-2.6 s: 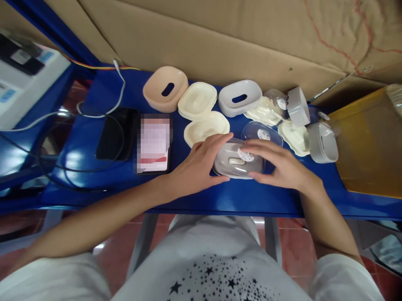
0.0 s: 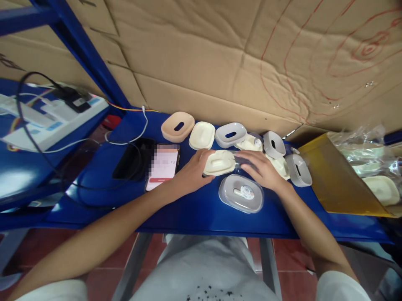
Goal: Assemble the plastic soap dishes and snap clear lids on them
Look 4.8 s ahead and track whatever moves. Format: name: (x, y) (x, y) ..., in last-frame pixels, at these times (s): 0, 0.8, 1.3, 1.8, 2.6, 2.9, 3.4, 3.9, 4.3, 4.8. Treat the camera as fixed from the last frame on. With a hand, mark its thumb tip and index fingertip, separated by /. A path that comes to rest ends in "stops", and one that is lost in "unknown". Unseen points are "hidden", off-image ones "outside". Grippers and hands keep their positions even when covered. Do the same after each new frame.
gray slotted soap dish: (231, 135) (231, 135) (227, 143) (230, 140) (214, 162) (214, 163) (215, 158) (217, 164) stops
cream soap dish base: (219, 163) (216, 159) (212, 135) (219, 153) (213, 164) (213, 164) (213, 160) hidden hidden hidden
clear lid with sticker: (250, 164) (250, 164) (250, 164) (250, 164) (251, 167) (252, 168) (247, 162) (220, 160) (217, 161) (217, 163)
left hand: (212, 176)/(216, 153) (209, 172)/(212, 154) (204, 147)/(197, 143) (212, 164)/(205, 158) (210, 178)/(214, 158) (207, 176)/(212, 155) (208, 173)/(210, 149) (210, 176)/(214, 147) stops
right hand: (242, 167)/(236, 155) (249, 152)/(247, 150) (230, 151)/(224, 149) (237, 148)/(234, 144) (218, 175)/(211, 175) (254, 169)/(244, 158) (250, 176)/(238, 154) (226, 174)/(214, 152) (221, 176)/(209, 156) (221, 176)/(209, 162)

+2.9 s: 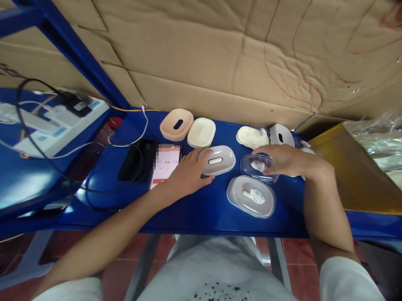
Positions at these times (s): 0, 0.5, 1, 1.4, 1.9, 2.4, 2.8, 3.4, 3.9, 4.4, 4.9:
gray slotted soap dish with cream base: (251, 196) (251, 196) (251, 196) (251, 196) (251, 196) (251, 196) (251, 196) (253, 197) (243, 188) (240, 173) (237, 174)
gray slotted soap dish: (217, 161) (217, 156) (220, 162) (219, 162) (220, 164) (220, 163) (219, 154) (216, 148) stops
gray slotted soap dish: (281, 135) (281, 135) (281, 135) (281, 135) (281, 135) (281, 135) (281, 135) (281, 135) (285, 135) (270, 159) (245, 187)
clear lid with sticker: (252, 196) (252, 196) (252, 196) (252, 196) (252, 196) (252, 196) (252, 196) (254, 197) (244, 187) (241, 171) (238, 172)
clear lid with sticker: (258, 165) (252, 158) (223, 158) (220, 159) (220, 161) (220, 161) (219, 153) (216, 147) stops
left hand: (210, 175)/(214, 152) (211, 171)/(212, 147) (214, 174)/(216, 144) (213, 175)/(218, 144) (214, 177)/(219, 145) (214, 176)/(217, 145) (213, 169)/(214, 144) (235, 211)/(245, 198) (232, 199)/(237, 190) (237, 198)/(243, 172) (219, 186)/(237, 181)
right hand: (260, 166)/(249, 155) (256, 172)/(243, 150) (231, 172)/(217, 150) (225, 174)/(211, 154) (225, 174)/(211, 160) (225, 175)/(211, 155) (265, 160)/(257, 153) (267, 158)/(263, 145) (288, 143)/(289, 140) (303, 155)/(287, 151) (281, 179)/(277, 162)

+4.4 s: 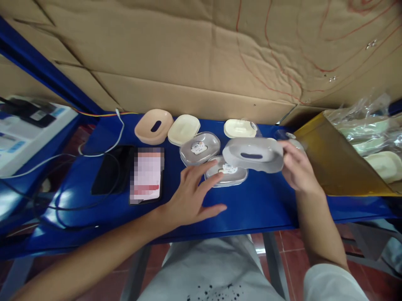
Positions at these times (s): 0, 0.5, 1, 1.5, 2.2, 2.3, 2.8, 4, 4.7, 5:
gray slotted soap dish: (253, 156) (225, 189) (222, 180) (235, 200) (238, 209) (238, 209) (228, 211) (229, 214) (226, 213) (228, 215)
cream soap dish base: (270, 154) (270, 154) (274, 185) (235, 223) (238, 210) (238, 209) (228, 209) hidden hidden hidden
clear lid with sticker: (286, 136) (286, 136) (286, 136) (286, 136) (286, 136) (286, 136) (286, 136) (229, 212) (226, 211) (228, 214)
left hand: (224, 199)/(226, 172) (204, 188)/(221, 182) (204, 184)/(207, 182) (215, 203)/(220, 202) (233, 232)/(232, 214) (231, 232)/(231, 216) (214, 225)/(220, 217) (218, 237)/(220, 208) (218, 233)/(218, 209) (220, 236)/(222, 213)
right hand: (285, 149)/(271, 145) (267, 174)/(261, 158) (277, 203)/(269, 192) (253, 235)/(262, 227) (252, 223)/(246, 205) (252, 222)/(245, 205) (293, 180)/(297, 165) (248, 233)/(239, 211) (237, 231)/(232, 205) (238, 234)/(232, 204)

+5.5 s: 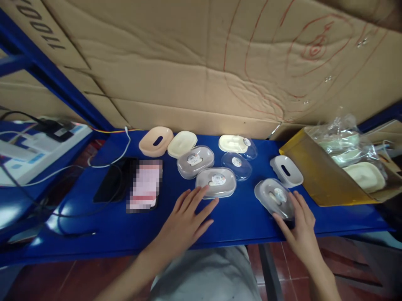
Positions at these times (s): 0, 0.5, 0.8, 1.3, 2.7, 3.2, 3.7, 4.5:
gray slotted soap dish with cream base: (215, 182) (215, 182) (226, 182) (232, 177) (227, 176) stops
gray slotted soap dish: (274, 199) (282, 195) stops
cream soap dish base: (233, 144) (233, 144) (233, 144) (232, 144) (214, 209) stops
clear lid with sticker: (216, 181) (216, 181) (227, 180) (233, 175) (228, 174) stops
clear lid with sticker: (276, 197) (283, 194) stops
clear lid with sticker: (236, 166) (237, 164) (249, 166) hidden (253, 160) (222, 214) (213, 210) (216, 209)
left hand: (208, 217)/(218, 202) (208, 215)/(215, 203) (214, 213)/(222, 202) (220, 209)/(227, 196) (199, 224)/(203, 209) (197, 227)/(199, 198) (199, 226)/(204, 200) (200, 226)/(207, 203)
right hand: (276, 216)/(289, 195) (240, 180)/(237, 161) (252, 177)/(251, 161) (240, 153)/(238, 150) (255, 171)/(257, 156) (234, 233)/(225, 211) (221, 232)/(214, 211) (227, 230)/(217, 211)

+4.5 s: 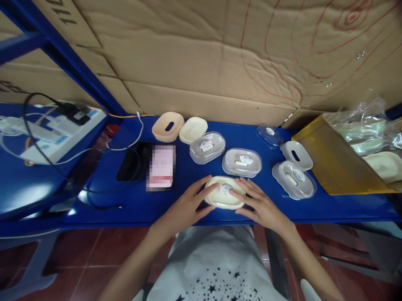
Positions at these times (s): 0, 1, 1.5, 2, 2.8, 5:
peach slotted soap dish: (168, 126) (168, 126) (168, 126) (189, 149) (228, 191) (239, 162)
clear lid with sticker: (227, 191) (227, 191) (257, 183) (260, 182) (260, 182) (239, 160)
left hand: (212, 206)/(219, 185) (212, 206)/(217, 181) (193, 167)/(203, 155) unknown
right hand: (237, 211)/(229, 193) (238, 209)/(228, 194) (266, 203)/(262, 186) (234, 213)/(226, 199) (240, 210)/(234, 200) (258, 177)/(255, 159)

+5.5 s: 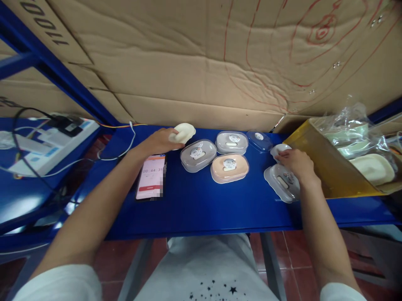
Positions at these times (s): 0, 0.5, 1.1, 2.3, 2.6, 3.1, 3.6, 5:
gray slotted soap dish: (283, 183) (283, 183) (283, 183) (283, 183) (283, 183) (283, 183) (273, 164) (273, 143)
gray slotted soap dish: (282, 153) (249, 174) (213, 207) (212, 204) (211, 206) (211, 207) (213, 184) (227, 176)
cream soap dish base: (182, 134) (204, 193) (213, 207) hidden hidden hidden hidden hidden
clear lid with sticker: (285, 181) (285, 181) (285, 181) (285, 181) (285, 181) (285, 181) (274, 163) (275, 141)
clear lid with sticker: (259, 140) (259, 140) (259, 140) (216, 200) (213, 204) (213, 205) (214, 183) (227, 177)
left hand: (183, 145)/(178, 134) (195, 209)/(202, 185) (206, 228)/(211, 199) (206, 224)/(202, 189) (206, 225)/(206, 192) (204, 225)/(206, 194) (209, 199)/(208, 181) (218, 201)/(225, 174)
right hand: (271, 153)/(278, 157) (260, 193)/(255, 181) (214, 228)/(205, 221) (232, 219)/(227, 198) (227, 223)/(218, 203) (228, 225)/(221, 203) (270, 180)/(265, 172) (244, 178)/(233, 170)

